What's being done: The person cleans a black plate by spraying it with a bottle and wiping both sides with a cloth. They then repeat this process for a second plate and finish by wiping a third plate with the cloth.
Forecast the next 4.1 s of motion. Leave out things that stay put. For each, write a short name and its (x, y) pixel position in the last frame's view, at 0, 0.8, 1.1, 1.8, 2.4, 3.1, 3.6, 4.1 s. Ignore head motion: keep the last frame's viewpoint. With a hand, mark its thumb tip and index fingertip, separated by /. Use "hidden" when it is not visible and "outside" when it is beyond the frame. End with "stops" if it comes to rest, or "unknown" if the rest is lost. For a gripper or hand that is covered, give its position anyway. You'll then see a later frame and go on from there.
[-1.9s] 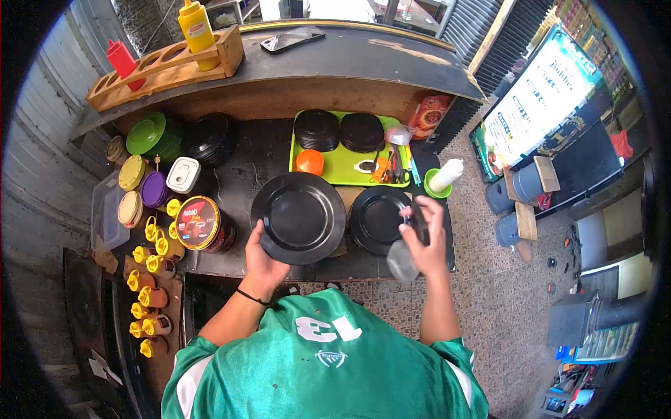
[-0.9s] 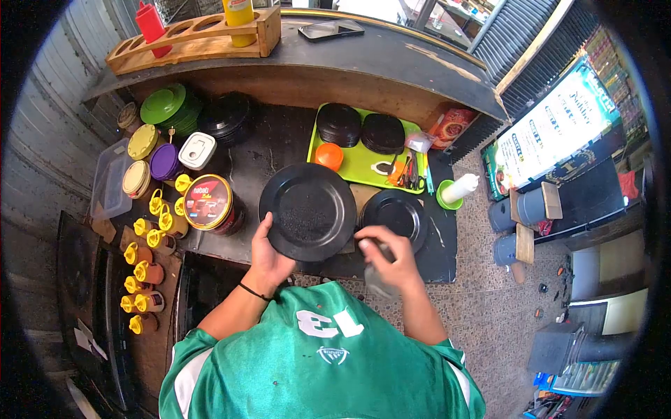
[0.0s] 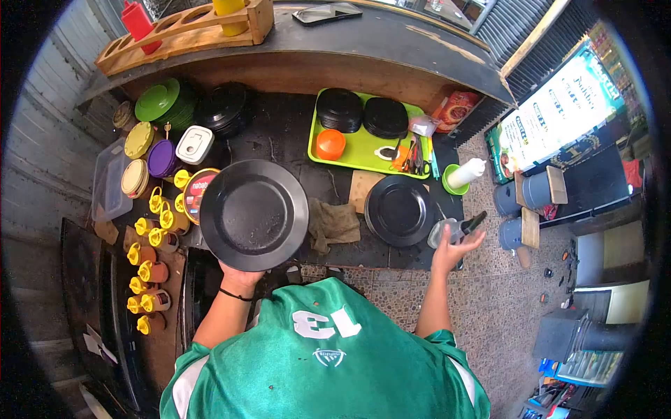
round black plate: (254, 215) (241, 243) (253, 230) (272, 222) (318, 224) (282, 169) (305, 155) (302, 166)
brownish-gray cloth: (333, 224) (319, 218) (380, 174) (360, 216) (327, 203) (329, 170) (287, 174) (358, 144)
left hand: (217, 226)/(241, 207) (206, 251)/(231, 233) (196, 240)/(238, 212) (219, 227)/(256, 208) (275, 216)/(313, 212) (237, 203)/(267, 173) (260, 218)/(276, 166) (271, 252)/(259, 187)
right hand: (450, 226)/(483, 233) (333, 208)/(340, 212) (445, 190)/(431, 172) (370, 211)/(377, 216) (293, 236)/(304, 206) (292, 229)/(311, 187) (295, 296)/(263, 182) (297, 205)/(333, 140)

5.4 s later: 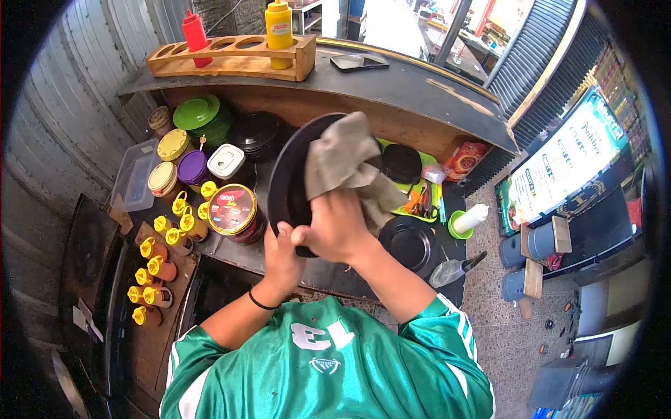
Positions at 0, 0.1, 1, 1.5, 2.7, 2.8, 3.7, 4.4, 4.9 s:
round black plate: (315, 183) (311, 172) (330, 174) (277, 150) (322, 208) (322, 209) (297, 191) (318, 213) (325, 222)
clear spray bottle with black trigger: (453, 271) (453, 271) (453, 271) (453, 271) (453, 271) (453, 271) (453, 271) (454, 265) (371, 283)
brownish-gray cloth: (349, 168) (314, 185) (323, 155) (339, 179) (331, 201) (342, 194) (338, 249) stops
left hand: (290, 235)/(288, 201) (286, 239)/(288, 201) (266, 199)/(306, 181) (210, 182)/(258, 142) (285, 197)/(319, 193) (288, 201)/(323, 197) (246, 196)/(277, 181) (271, 208)/(303, 202) (284, 213)/(319, 212)
right hand: (282, 247)/(314, 160) (275, 280)/(282, 190) (276, 247)/(299, 155) (301, 241)/(322, 175) (314, 261)/(306, 209) (356, 246)/(348, 190) (377, 241)/(385, 247) (469, 250)/(483, 243) (355, 269)/(350, 262)

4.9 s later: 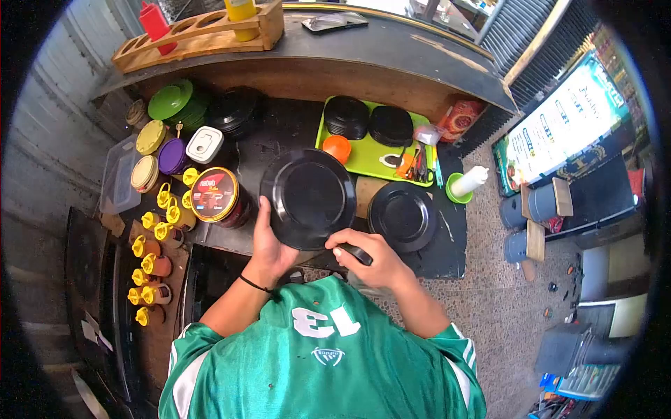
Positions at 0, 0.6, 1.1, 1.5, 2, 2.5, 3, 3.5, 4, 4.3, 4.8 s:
round black plate: (307, 199) (274, 204) (261, 192) (259, 205) (246, 223) (253, 213) (261, 203) (289, 179) (311, 185) (294, 176) (278, 145)
clear spray bottle with black trigger: (359, 268) (450, 234) (445, 236) (450, 241) stops
brownish-gray cloth: (316, 234) (316, 234) (316, 234) (316, 234) (307, 224) (316, 163) (343, 197) (282, 218) (321, 132) (253, 160) (272, 166)
left hand: (261, 195)/(300, 189) (223, 210)/(257, 196) (208, 206)/(236, 183) (207, 220)/(238, 198) (202, 239)/(228, 217) (206, 227)/(235, 206) (214, 216)/(246, 196) (252, 198)/(295, 191) (284, 196)/(312, 202) (225, 168)/(281, 155) (214, 159)/(266, 135)
right hand: (342, 251)/(336, 242) (476, 206)/(483, 200) (458, 219)/(481, 212) (364, 221)/(373, 211) (335, 220)/(342, 221) (458, 176)/(441, 147) (396, 178)/(383, 160) (282, 271)/(278, 217) (309, 166)/(314, 168) (274, 259)/(259, 183) (297, 281)/(290, 209)

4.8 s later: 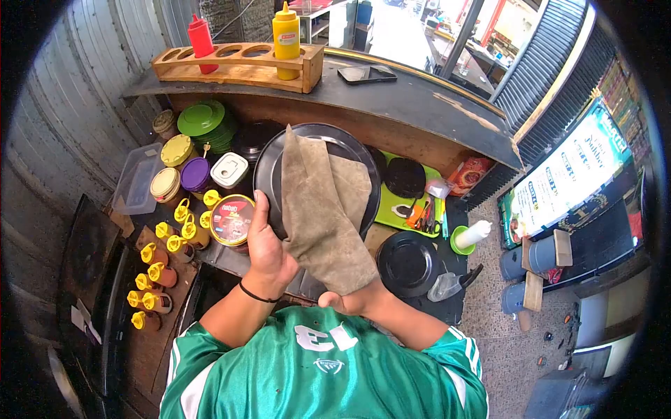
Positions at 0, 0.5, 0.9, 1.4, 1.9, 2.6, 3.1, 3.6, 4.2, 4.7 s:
round black plate: (317, 189) (351, 230) (338, 214) (345, 232) (310, 218) (333, 222) (328, 206) (338, 207) (374, 247) (410, 267)
brownish-gray cloth: (323, 209) (406, 186) (325, 222) (345, 218) (428, 226) (398, 193) (325, 244) (407, 240) (468, 299) (464, 329)
left hand: (256, 191)/(306, 178) (306, 234)/(336, 224) (286, 216)/(317, 205) (322, 245)/(336, 241) (259, 228)/(285, 214) (282, 253)/(322, 233) (253, 223)/(297, 217) (265, 224)/(314, 210) (365, 274)/(367, 265) (399, 297)/(419, 289)
right hand: (315, 311)/(314, 246) (384, 224)/(388, 194) (314, 304)/(306, 235) (312, 280)/(328, 219) (443, 239)/(441, 224) (379, 237)/(397, 177) (299, 288)/(297, 274) (393, 252)/(398, 227) (485, 302)/(487, 288) (473, 331)/(474, 320)

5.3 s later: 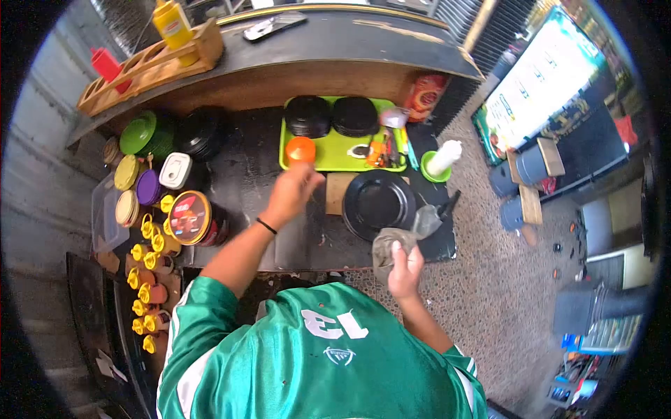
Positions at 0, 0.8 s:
brownish-gray cloth: (392, 249) (311, 226)
left hand: (320, 179)/(312, 176) (208, 147)/(200, 114)
right hand: (397, 243)/(390, 235) (325, 228)/(333, 231)

